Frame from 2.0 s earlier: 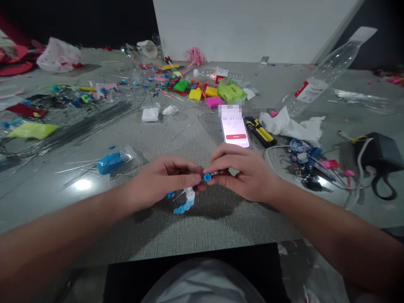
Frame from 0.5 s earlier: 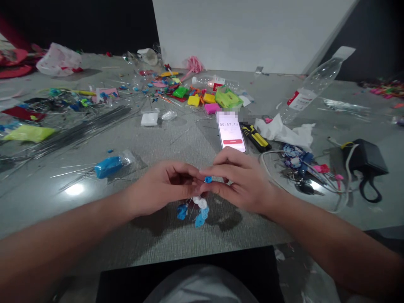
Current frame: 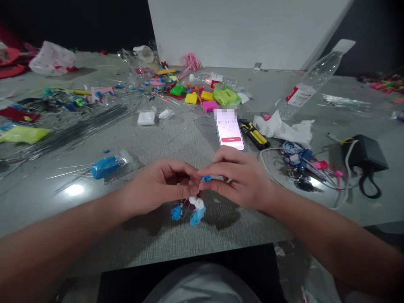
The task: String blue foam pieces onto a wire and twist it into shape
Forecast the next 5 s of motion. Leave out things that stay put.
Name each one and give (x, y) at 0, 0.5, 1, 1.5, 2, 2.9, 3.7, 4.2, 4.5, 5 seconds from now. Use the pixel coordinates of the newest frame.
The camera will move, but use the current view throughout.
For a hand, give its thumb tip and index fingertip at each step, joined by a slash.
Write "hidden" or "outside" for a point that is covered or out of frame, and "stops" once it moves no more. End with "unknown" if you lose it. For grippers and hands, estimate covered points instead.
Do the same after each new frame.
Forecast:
twisted wire with blue and white foam pieces: (196, 202) (185, 217) (186, 216) (182, 195) (182, 185) (184, 185) (184, 187) (182, 189) stops
left hand: (201, 190)/(204, 183) (200, 207)/(203, 203) (201, 206)/(205, 203) (195, 183)/(197, 180) (191, 173)/(195, 166) (196, 173)/(196, 163) (196, 175)/(198, 169) (196, 178)/(191, 168) (195, 180)/(187, 172) (195, 180)/(189, 172)
right hand: (203, 186)/(200, 177) (204, 214)/(196, 201) (204, 215)/(200, 202) (204, 193)/(204, 180) (204, 169)/(200, 172) (202, 169)/(201, 154) (202, 173)/(202, 158) (199, 178)/(197, 172) (201, 175)/(201, 171) (203, 179)/(197, 175)

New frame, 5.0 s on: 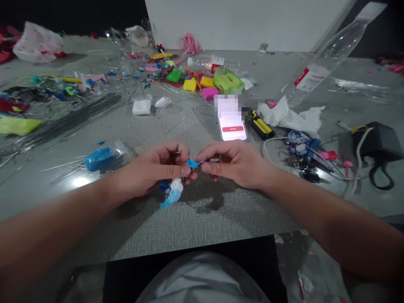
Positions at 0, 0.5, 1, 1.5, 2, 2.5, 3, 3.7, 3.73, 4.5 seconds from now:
twisted wire with blue and white foam pieces: (177, 183) (177, 186) (180, 173) (173, 166) (167, 154) (162, 148) (135, 141) (129, 144) (127, 144) (131, 141)
yellow and black pliers: (259, 124) (259, 124) (259, 124) (261, 108) (305, 34) (224, 93) (194, 149) (201, 147) (201, 147) (202, 144)
left hand: (193, 172)/(186, 163) (191, 171)/(182, 167) (189, 163)/(176, 159) (180, 154)/(174, 149) (173, 141)/(159, 142) (165, 134)/(153, 135) (141, 122)/(133, 125) (130, 121)/(123, 130) (130, 121)/(124, 129) (137, 123)/(134, 127)
right hand: (201, 170)/(195, 166) (209, 158)/(203, 154) (237, 127)/(231, 127) (261, 119)/(269, 120) (279, 81)/(277, 82) (226, 139)/(228, 137) (209, 178)/(204, 179) (215, 172)/(214, 170) (215, 172)/(214, 170) (217, 167)/(214, 162)

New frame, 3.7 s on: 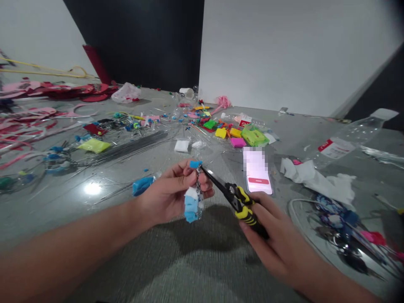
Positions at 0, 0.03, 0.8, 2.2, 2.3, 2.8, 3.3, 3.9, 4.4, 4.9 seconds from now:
yellow and black pliers: (240, 202) (239, 202) (239, 198) (236, 201) (241, 201) (239, 202) (236, 202) (229, 215) (229, 209) (235, 213)
left hand: (200, 178)/(188, 179) (199, 178)/(188, 178) (200, 177)/(195, 177) (202, 179)/(197, 177) (202, 181)/(198, 177) (199, 178)/(188, 177) (200, 176)/(187, 179) (198, 181)/(190, 176) (199, 180)/(195, 179) (200, 183)/(192, 182)
right hand: (244, 227)/(245, 225) (244, 226)/(245, 224) (245, 220)/(244, 214) (237, 221)/(243, 221) (240, 220)/(245, 217) (244, 222)/(247, 226) (243, 227)/(242, 226) (251, 235)/(234, 240) (242, 261)/(235, 233) (244, 249)/(245, 241)

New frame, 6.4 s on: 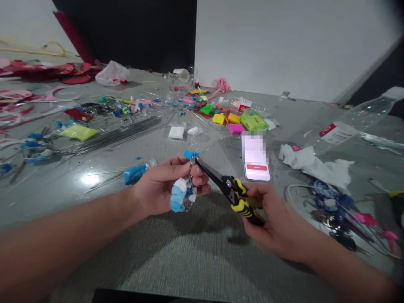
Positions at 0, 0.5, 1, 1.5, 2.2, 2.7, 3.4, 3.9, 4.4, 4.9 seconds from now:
twisted wire with blue and white foam pieces: (183, 186) (185, 187) (187, 188) (186, 184) (203, 194) (201, 218) (207, 222) (214, 218) (210, 214) (210, 213)
yellow and black pliers: (235, 193) (240, 190) (242, 190) (259, 169) (283, 157) (300, 171) stops
left hand: (196, 171)/(195, 170) (197, 173)/(201, 166) (200, 175)/(207, 161) (197, 169)/(200, 159) (209, 181)/(209, 173) (215, 205)/(206, 193) (222, 209)/(205, 193) (220, 204)/(217, 193) (220, 200)/(224, 186) (220, 199)/(220, 190)
right hand: (247, 220)/(244, 196) (248, 209)/(238, 178) (250, 206)/(242, 178) (259, 186)/(261, 163) (282, 161)/(287, 161) (237, 210)/(226, 197) (231, 206)/(224, 203) (227, 198)/(220, 197) (245, 184)/(242, 193) (251, 192)/(249, 193)

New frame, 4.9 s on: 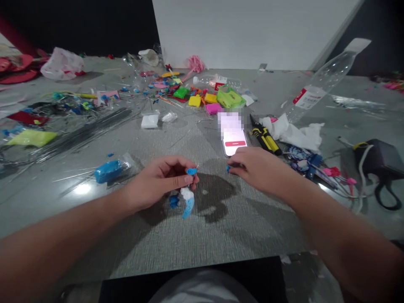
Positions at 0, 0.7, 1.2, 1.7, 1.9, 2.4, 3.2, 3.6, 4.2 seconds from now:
twisted wire with blue and white foam pieces: (186, 194) (190, 196) (193, 200) (194, 199) (193, 199) (193, 201) (195, 201) (195, 199) (191, 196)
small blue foam piece: (228, 168) (213, 171) (204, 176) hidden hidden hidden hidden hidden hidden
left hand: (194, 179)/(194, 171) (197, 180)/(197, 173) (200, 184)/(199, 178) (202, 184)/(202, 179) (202, 184)/(203, 179) (202, 185)/(202, 178) (202, 185)/(202, 176) (203, 184)/(203, 177) (204, 183)/(204, 184)
right hand: (230, 169)/(229, 170) (214, 171)/(215, 174) (203, 182)/(205, 178) (203, 181)/(205, 177) (202, 180)/(207, 178) (203, 180)/(201, 180) (206, 179)/(204, 181) (206, 175)/(205, 181) (214, 183)/(205, 170)

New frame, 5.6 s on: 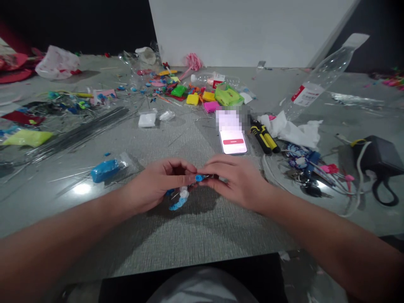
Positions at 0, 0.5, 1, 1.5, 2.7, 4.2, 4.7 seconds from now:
left hand: (199, 180)/(195, 173) (197, 179)/(194, 173) (200, 184)/(198, 180) (200, 183)/(200, 178) (202, 185)/(199, 169) (200, 181)/(199, 182) (200, 178)/(201, 179)
right hand: (203, 182)/(197, 177) (204, 182)/(199, 176) (204, 178)/(201, 178) (203, 176)/(201, 174) (206, 182)/(202, 183) (207, 178)/(202, 167) (210, 175)/(204, 172)

